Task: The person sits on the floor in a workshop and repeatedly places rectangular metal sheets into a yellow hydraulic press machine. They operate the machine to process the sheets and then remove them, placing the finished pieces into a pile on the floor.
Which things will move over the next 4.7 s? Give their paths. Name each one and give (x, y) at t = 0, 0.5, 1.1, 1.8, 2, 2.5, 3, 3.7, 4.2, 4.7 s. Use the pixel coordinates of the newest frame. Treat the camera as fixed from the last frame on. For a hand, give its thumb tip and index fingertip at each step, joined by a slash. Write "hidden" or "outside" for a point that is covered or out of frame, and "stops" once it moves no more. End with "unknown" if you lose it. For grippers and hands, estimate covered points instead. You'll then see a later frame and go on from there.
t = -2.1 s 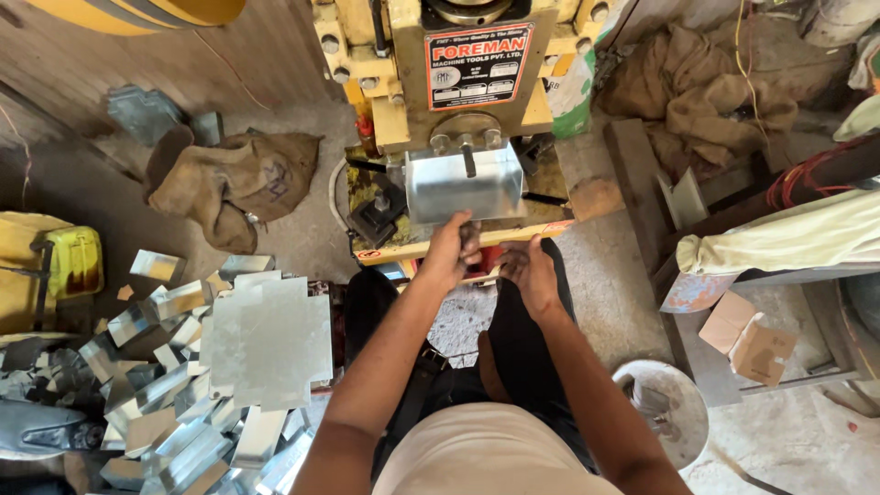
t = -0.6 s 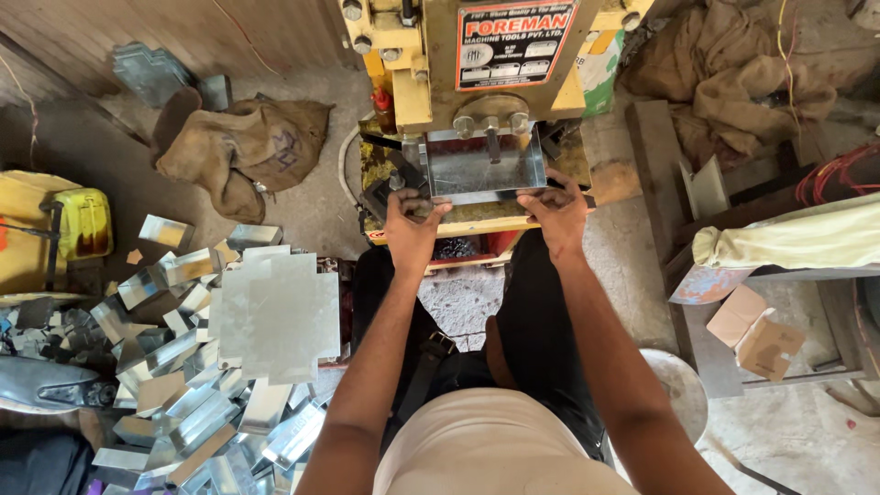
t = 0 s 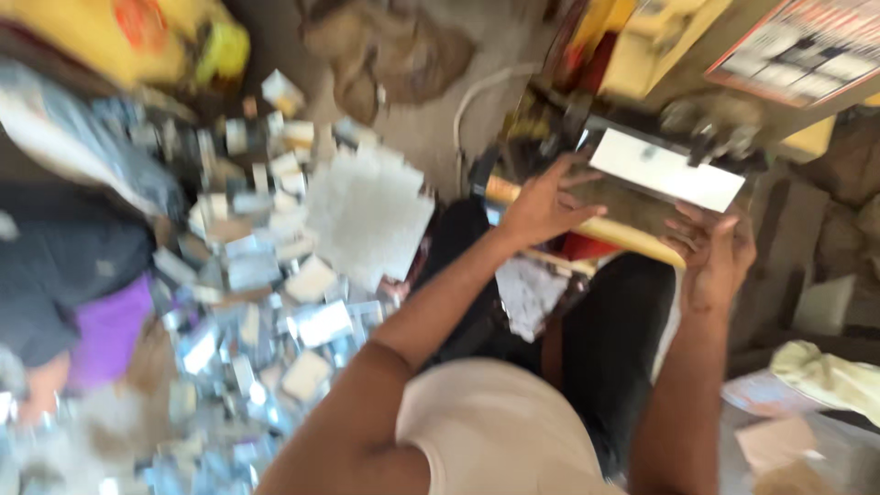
notched galvanized metal sheet: (663, 170) (573, 216) hidden hidden hidden hidden hidden hidden hidden hidden
notched galvanized metal sheet: (366, 214) (366, 214) (354, 188) (626, 221) (626, 209) (638, 204) (652, 197) (632, 231) (630, 198) (652, 187)
left hand: (598, 211)/(583, 156) (457, 239)/(438, 207) (368, 213)/(363, 205) (568, 239)/(568, 231) (565, 223)/(565, 207) (578, 216)/(578, 196) (562, 188)/(596, 212) (569, 218)/(575, 222) (568, 203)/(568, 194) (545, 170)/(580, 191)
right hand: (729, 223)/(709, 208) (642, 225)/(647, 212) (535, 261)/(520, 253) (681, 269)/(697, 247) (680, 261)/(694, 242) (729, 253)/(703, 233) (725, 217)/(713, 209) (674, 283)/(694, 260) (700, 238)/(698, 231) (764, 225)/(716, 208)

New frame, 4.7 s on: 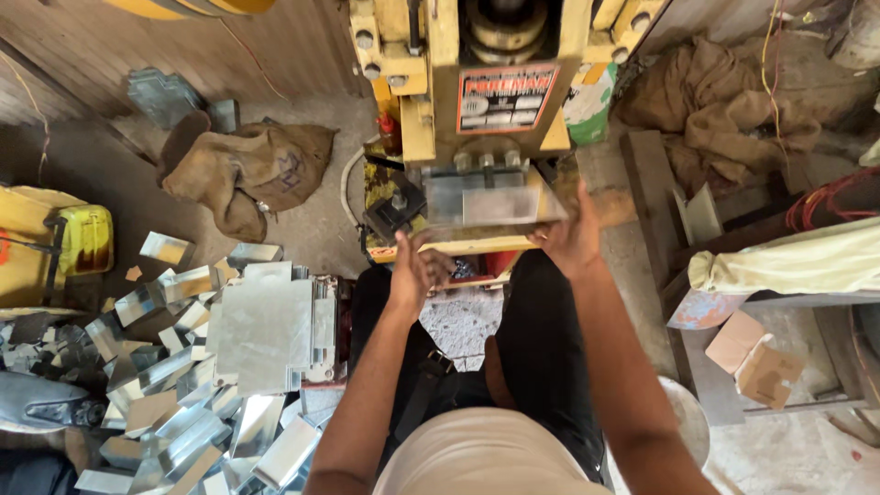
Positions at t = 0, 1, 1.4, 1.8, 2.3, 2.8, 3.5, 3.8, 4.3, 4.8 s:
notched galvanized metal sheet: (492, 201) (479, 206) (481, 203) (481, 190) (473, 237) (485, 218) (480, 184) (481, 186) (469, 209) (359, 270)
left hand: (395, 232)/(438, 231) (442, 254)/(442, 245) (480, 282)/(483, 285) (480, 204)/(488, 219) (382, 236)/(432, 229) (467, 267)/(430, 225) (442, 223)/(421, 194) (440, 217)/(409, 208) (438, 256)/(403, 220) (382, 307)/(383, 295)
right hand: (580, 193)/(545, 195) (499, 245)/(497, 245) (500, 249)/(500, 246) (528, 245)/(511, 249) (539, 228)/(534, 198) (540, 244)/(543, 224) (514, 216)/(537, 188) (513, 216)/(544, 186) (532, 209)/(520, 200) (416, 281)/(419, 259)

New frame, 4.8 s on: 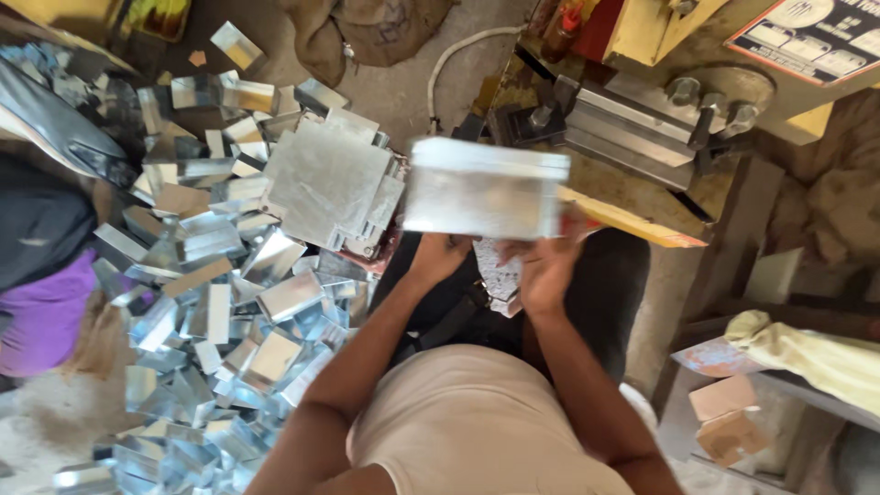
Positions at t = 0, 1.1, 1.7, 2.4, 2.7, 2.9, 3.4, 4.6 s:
notched galvanized metal sheet: (327, 179) (322, 184) (332, 192) (335, 194) (314, 174) (322, 200) (549, 210) (607, 194)
left hand: (468, 233)/(474, 222) (311, 162)/(261, 143) (387, 228)/(366, 198) (368, 222)/(361, 208) (327, 222)/(333, 208) (292, 203)/(298, 189) (476, 203)/(480, 194) (530, 191)/(540, 196)
right hand: (542, 232)/(549, 210) (545, 285)/(532, 278) (524, 277)/(512, 271) (523, 280)/(511, 275) (524, 280)/(511, 275) (527, 280)/(514, 276) (586, 308)/(589, 278) (676, 255)/(666, 233)

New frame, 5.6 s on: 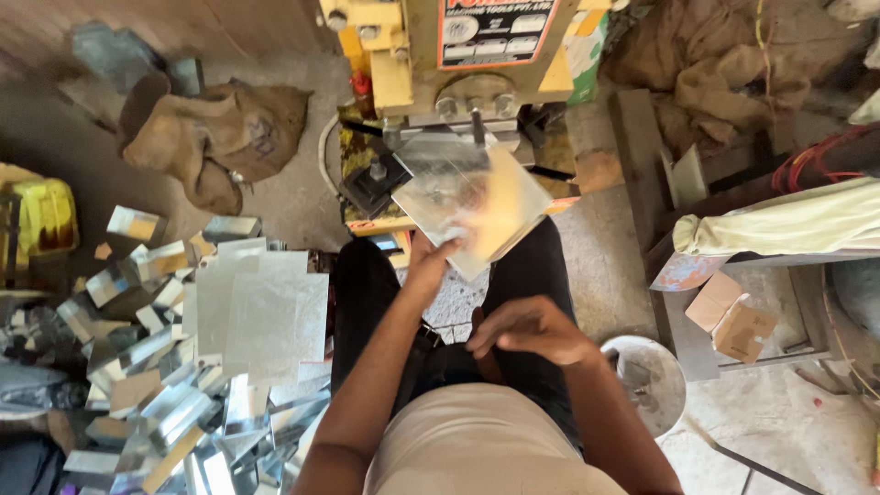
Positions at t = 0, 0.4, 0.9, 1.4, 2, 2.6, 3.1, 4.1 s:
notched galvanized metal sheet: (472, 201) (479, 197) (469, 189) (476, 179) (518, 178) (480, 180) (470, 173) (502, 229)
left hand: (461, 239)/(449, 210) (435, 234)/(435, 222) (424, 230)/(431, 221) (379, 215)/(419, 213) (412, 217)/(454, 207) (446, 234)/(431, 207) (427, 223)/(413, 198) (455, 223)/(457, 245)
right hand: (500, 343)/(482, 331) (532, 232)/(546, 200) (534, 210)/(530, 199) (586, 185)/(548, 180) (551, 201)/(548, 182) (498, 227)/(491, 219) (478, 220)/(476, 219) (579, 205)/(521, 197)

